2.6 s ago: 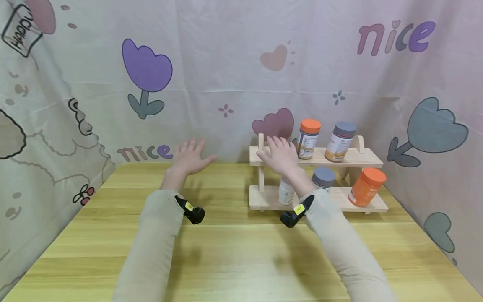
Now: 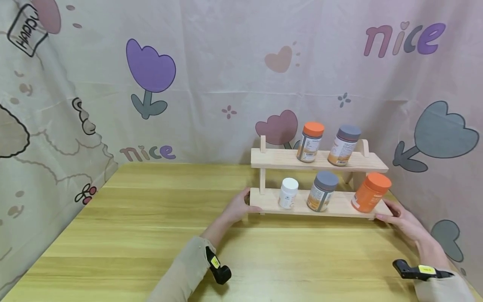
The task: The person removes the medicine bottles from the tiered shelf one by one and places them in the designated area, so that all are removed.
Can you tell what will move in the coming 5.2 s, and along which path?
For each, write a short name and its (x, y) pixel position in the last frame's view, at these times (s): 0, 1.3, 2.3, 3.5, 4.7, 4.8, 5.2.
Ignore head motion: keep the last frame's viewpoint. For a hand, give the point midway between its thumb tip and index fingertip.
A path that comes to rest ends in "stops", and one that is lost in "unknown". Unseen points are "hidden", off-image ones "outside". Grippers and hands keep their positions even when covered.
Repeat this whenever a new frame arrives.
two-tier wooden shelf: (319, 181) (287, 183) (250, 186) (228, 186) stops
gray-lidded bottle with white and orange label: (343, 145) (311, 148) (274, 149) (251, 149) stops
orange-lidded bottle with white label: (310, 142) (277, 144) (239, 146) (217, 146) stops
solid orange bottle: (371, 193) (338, 196) (301, 199) (277, 198) stops
gray-lidded bottle with dark-striped label: (322, 191) (288, 196) (248, 198) (225, 199) stops
small white bottle: (288, 193) (254, 197) (214, 201) (191, 201) stops
left hand: (256, 201) (218, 203) (178, 208) (155, 208) stops
right hand: (378, 208) (350, 213) (317, 215) (295, 214) (258, 136) (253, 137) (246, 142)

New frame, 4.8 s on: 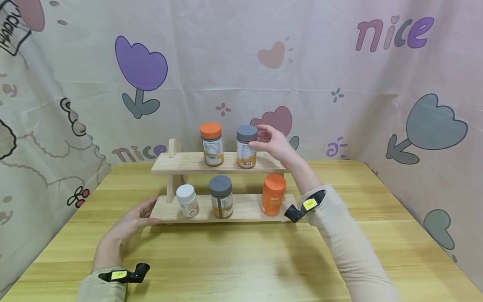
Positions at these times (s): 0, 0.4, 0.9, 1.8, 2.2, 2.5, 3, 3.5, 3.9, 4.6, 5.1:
gray-lidded bottle with white and orange label: (247, 147) (247, 147) (249, 147) (309, 139) (327, 158) (324, 168) (320, 174) (317, 176) stops
right hand: (248, 134) (241, 140) (243, 140) (307, 132) (327, 151) (324, 163) (321, 168) (317, 172) (323, 173) (324, 142) (276, 121)

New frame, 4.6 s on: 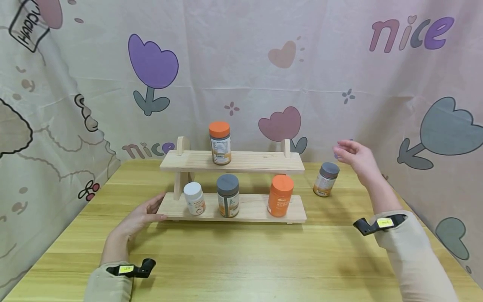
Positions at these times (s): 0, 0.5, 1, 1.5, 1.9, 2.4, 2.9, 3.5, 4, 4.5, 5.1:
orange-lidded bottle with white label: (220, 143) (220, 143) (220, 143) (220, 143) (220, 143) (223, 143) (238, 137) (272, 137) (301, 139) (342, 148) (363, 170)
right hand: (333, 144) (285, 122) (242, 126) (219, 135) (215, 137) (216, 137) (232, 131) (267, 132) (298, 134) (341, 143) (364, 165)

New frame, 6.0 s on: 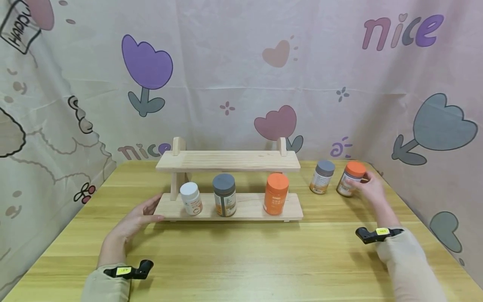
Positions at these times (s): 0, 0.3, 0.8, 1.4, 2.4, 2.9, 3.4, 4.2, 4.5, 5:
solid orange bottle: (276, 194) (276, 194) (276, 194) (276, 194) (276, 194) (276, 194) (277, 194) (289, 193) (301, 192) (325, 189)
right hand: (351, 175) (351, 175) (358, 176) (364, 161) (290, 179) (276, 187) (272, 188) (287, 186) (301, 184) (325, 183)

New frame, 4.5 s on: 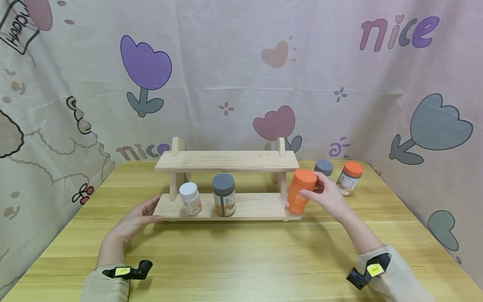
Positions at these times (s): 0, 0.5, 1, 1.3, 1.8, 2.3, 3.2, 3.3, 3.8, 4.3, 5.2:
solid orange bottle: (300, 192) (324, 188) (334, 194) (335, 199) stops
right hand: (299, 184) (324, 182) (334, 187) (335, 192) (334, 193) (335, 193) (317, 168) (308, 168) (267, 169) (230, 176) (216, 186)

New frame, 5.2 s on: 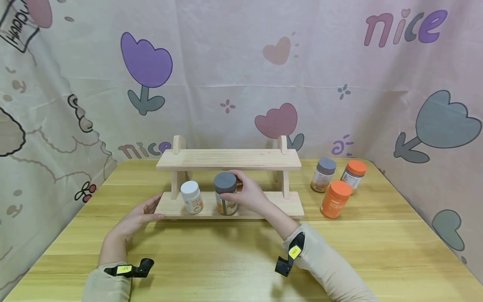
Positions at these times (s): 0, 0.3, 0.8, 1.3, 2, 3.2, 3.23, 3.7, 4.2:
gray-lidded bottle with dark-striped label: (226, 194) (226, 196) (233, 197) (250, 195) (288, 188) (368, 168) (369, 169) (376, 184) (369, 198)
right hand: (217, 185) (218, 187) (225, 188) (244, 186) (287, 178) (374, 157) (375, 157) (383, 173) (376, 189)

